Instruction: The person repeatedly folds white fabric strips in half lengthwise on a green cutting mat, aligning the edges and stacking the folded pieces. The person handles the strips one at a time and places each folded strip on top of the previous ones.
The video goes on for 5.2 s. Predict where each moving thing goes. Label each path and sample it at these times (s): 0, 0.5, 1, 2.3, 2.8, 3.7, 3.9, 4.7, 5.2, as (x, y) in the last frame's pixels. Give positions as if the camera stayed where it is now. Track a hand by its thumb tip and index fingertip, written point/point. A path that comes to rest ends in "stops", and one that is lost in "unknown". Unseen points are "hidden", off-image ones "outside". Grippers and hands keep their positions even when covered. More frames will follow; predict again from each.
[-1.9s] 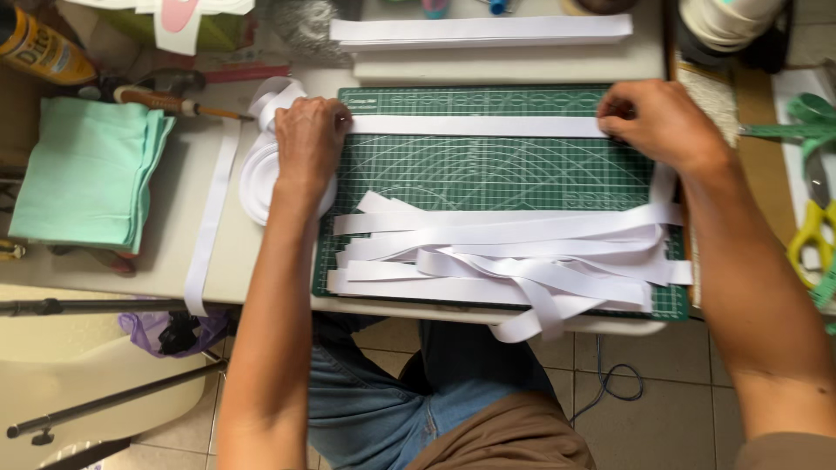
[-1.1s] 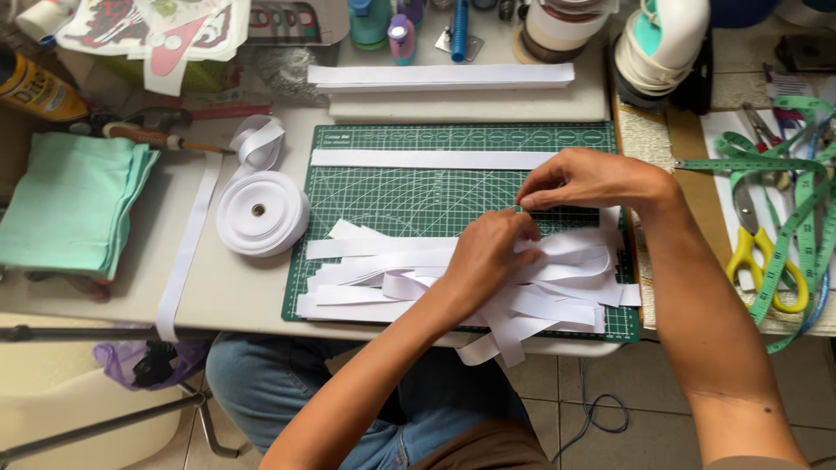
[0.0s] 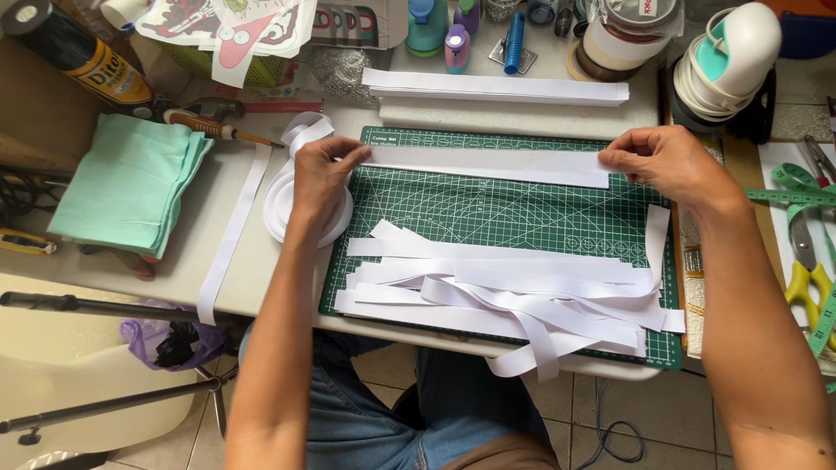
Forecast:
white fabric strip: hidden hidden hidden (551, 281) (551, 281) (559, 278) (560, 263) (491, 163) (485, 164)
left hand: (366, 148)/(368, 144) (358, 146)/(358, 139) (360, 145)/(360, 140) (360, 151)/(359, 143) (361, 149)/(358, 147) (507, 280)/(513, 260) (530, 249)/(527, 242) (379, 159)/(375, 158) (365, 149)/(364, 143)
right hand: (605, 154)/(601, 160) (599, 160)/(597, 158) (597, 167)/(598, 164) (593, 174)/(599, 171) (595, 176)/(600, 166) (551, 237)/(537, 222) (549, 248)/(532, 237) (609, 156)/(603, 166) (606, 168)/(603, 165)

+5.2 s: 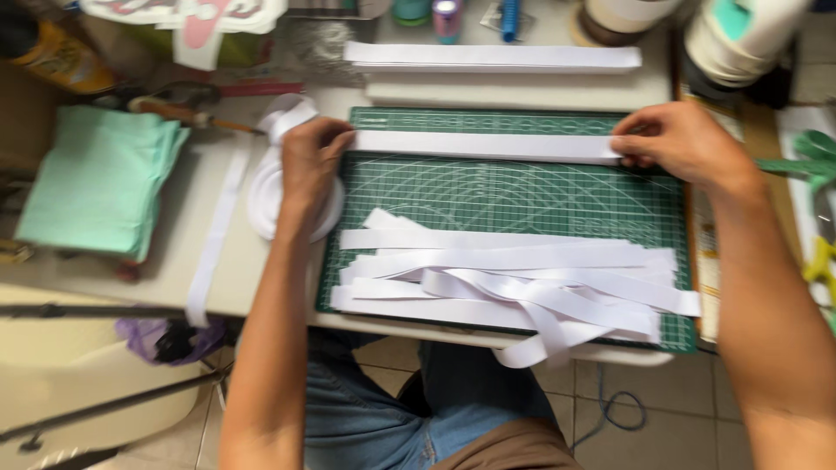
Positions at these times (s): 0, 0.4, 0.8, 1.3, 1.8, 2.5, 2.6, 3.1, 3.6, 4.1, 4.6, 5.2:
white fabric strip: hidden hidden hidden hidden (508, 255) (540, 258) (541, 250) (524, 194) (479, 129) (475, 141) (476, 146) (480, 148)
left hand: (353, 133)/(351, 127) (345, 134)/(347, 125) (343, 139)/(348, 126) (350, 137)/(350, 125) (349, 126)/(355, 121) (531, 261)/(527, 246) (533, 252)/(531, 242) (499, 214)/(489, 213) (354, 123)/(355, 118) (346, 131)/(345, 123) stops
right hand: (614, 143)/(611, 140) (611, 145)/(609, 144) (608, 149)/(611, 146) (606, 152)/(611, 148) (606, 146)/(608, 138) (559, 200)/(549, 186) (564, 226)/(546, 204) (581, 182)/(570, 184) (611, 128)/(606, 129) (615, 137)/(610, 131) (613, 147)/(611, 143) (611, 150)/(611, 146)

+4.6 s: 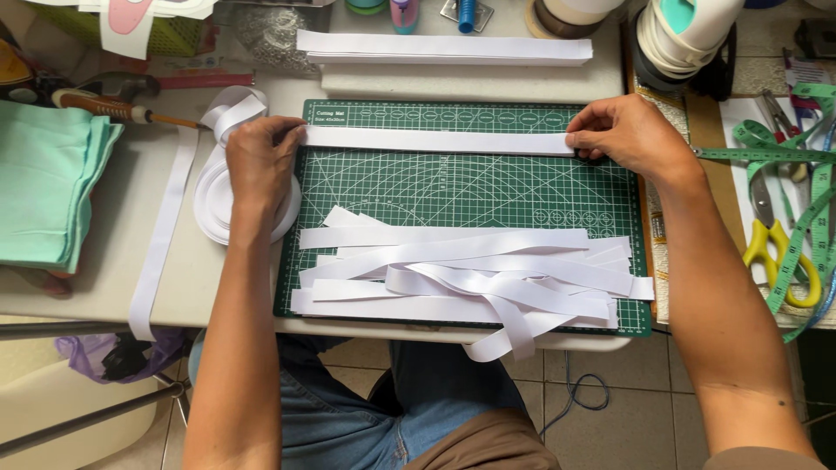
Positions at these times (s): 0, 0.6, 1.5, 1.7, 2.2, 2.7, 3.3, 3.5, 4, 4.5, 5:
white fabric strip: (464, 244) (464, 244) (464, 244) (464, 244) (464, 244) (458, 242) (483, 161) (458, 124) (439, 125) (436, 134) (434, 138)
left hand: (304, 128)/(301, 121) (300, 131)/(298, 123) (300, 129)/(297, 125) (302, 130)/(298, 127) (309, 131)/(303, 126) (518, 245)/(503, 238) (438, 194)/(439, 195) (334, 158)/(338, 170) (298, 119)/(294, 114) (300, 124)/(295, 121) (299, 125)/(296, 122)
right hand: (571, 139)/(569, 135) (569, 141)/(569, 137) (567, 141)/(568, 137) (566, 142)/(568, 137) (562, 143)/(556, 136) (525, 176)/(519, 170) (549, 127)/(536, 143) (580, 89)/(566, 101) (569, 121)/(564, 117) (563, 130)/(561, 125) (564, 134)/(563, 132)

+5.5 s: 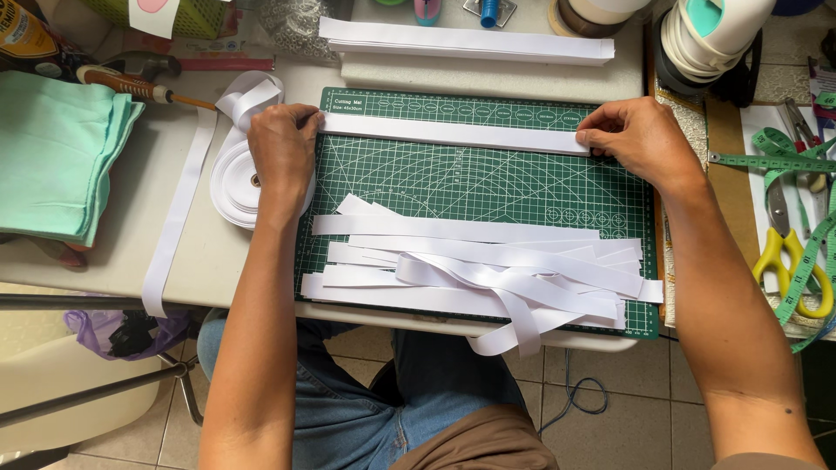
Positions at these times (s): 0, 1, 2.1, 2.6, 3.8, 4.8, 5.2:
white fabric strip: (451, 133) (453, 135) (474, 142) (474, 142) (474, 142) (474, 142) hidden
white fabric strip: (456, 230) (456, 230) (466, 225) (486, 174) (614, 117) (454, 120) (454, 126)
left hand: (320, 114)/(318, 108) (321, 114)/(319, 113) (449, 226)/(446, 213) (436, 177)/(434, 168) (640, 68)/(633, 64) (326, 99)/(326, 90) (326, 110)/(324, 99)
right hand: (580, 136)/(580, 131) (581, 141)/(583, 131) (523, 199)/(509, 179) (548, 176)/(537, 180) (561, 142)/(560, 127) (574, 126)/(571, 127) (584, 128)/(580, 125)

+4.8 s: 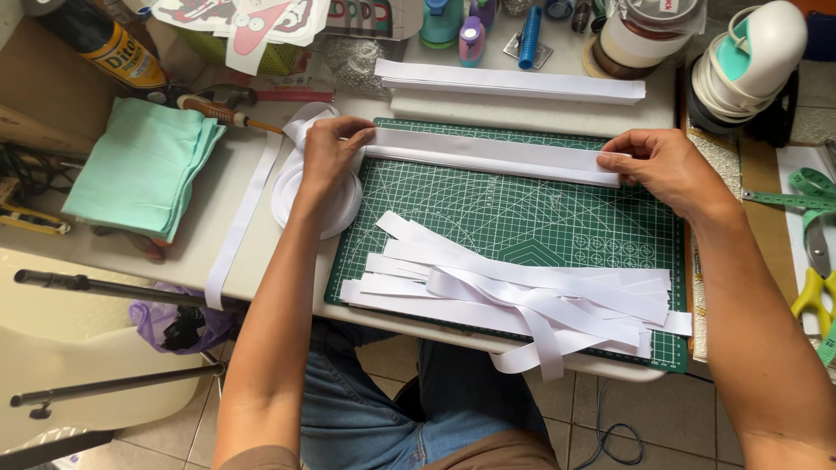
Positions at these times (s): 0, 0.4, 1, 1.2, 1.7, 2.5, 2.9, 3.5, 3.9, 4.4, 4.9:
white fabric strip: hidden hidden hidden hidden hidden (547, 277) (563, 239) (504, 143) (495, 152) stops
left hand: (377, 127)/(377, 120) (376, 136)/(375, 127) (377, 138)/(376, 126) (374, 138)/(373, 127) (373, 138)/(368, 123) (506, 282)/(510, 262) (526, 229)/(519, 223) (389, 129)/(395, 133) (379, 133)/(377, 126) (371, 137)/(372, 128) (375, 140)/(374, 130)
right hand: (602, 159)/(601, 159) (612, 161)/(610, 158) (611, 171)/(611, 166) (611, 171)/(610, 166) (612, 172)/(612, 163) (574, 190)/(566, 183) (561, 252)/(545, 243) (606, 154)/(601, 162) (610, 161)/(610, 156) stops

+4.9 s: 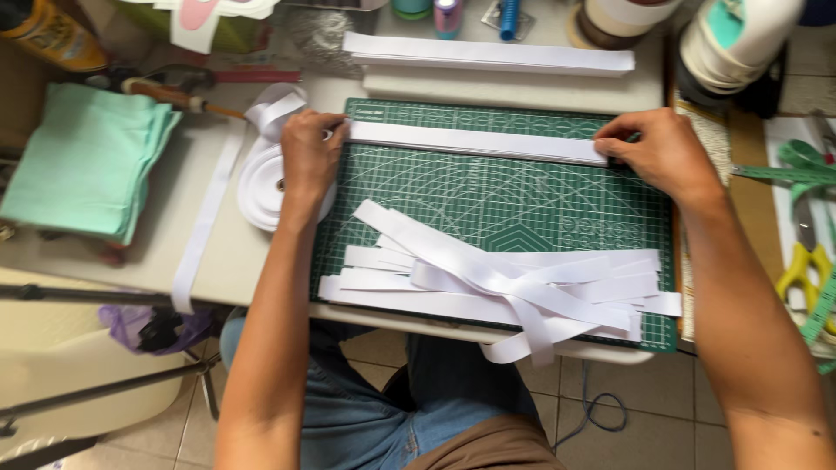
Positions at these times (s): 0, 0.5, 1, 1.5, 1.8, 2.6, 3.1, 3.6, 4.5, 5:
white fabric strip: (475, 140) (474, 141) (474, 143) (475, 145) (480, 146) (494, 149) (494, 149) hidden hidden hidden
white fabric strip: hidden hidden hidden hidden hidden (541, 214) (492, 126) (476, 138) stops
left hand: (348, 123)/(346, 112) (346, 123)/(345, 112) (341, 124)/(343, 111) (345, 126)/(346, 124) (351, 126)/(348, 121) (549, 233)/(534, 216) (371, 128)/(371, 137) (356, 121)/(355, 115) (343, 125)/(345, 114) (343, 126)/(341, 115)
right hand: (599, 145)/(597, 137) (604, 145)/(602, 138) (603, 148)/(603, 143) (596, 149)/(593, 143) (602, 149)/(598, 145) (568, 215)/(549, 213) (610, 121)/(604, 124) (602, 143)/(597, 135) (595, 148)/(595, 139) (595, 147)/(595, 141)

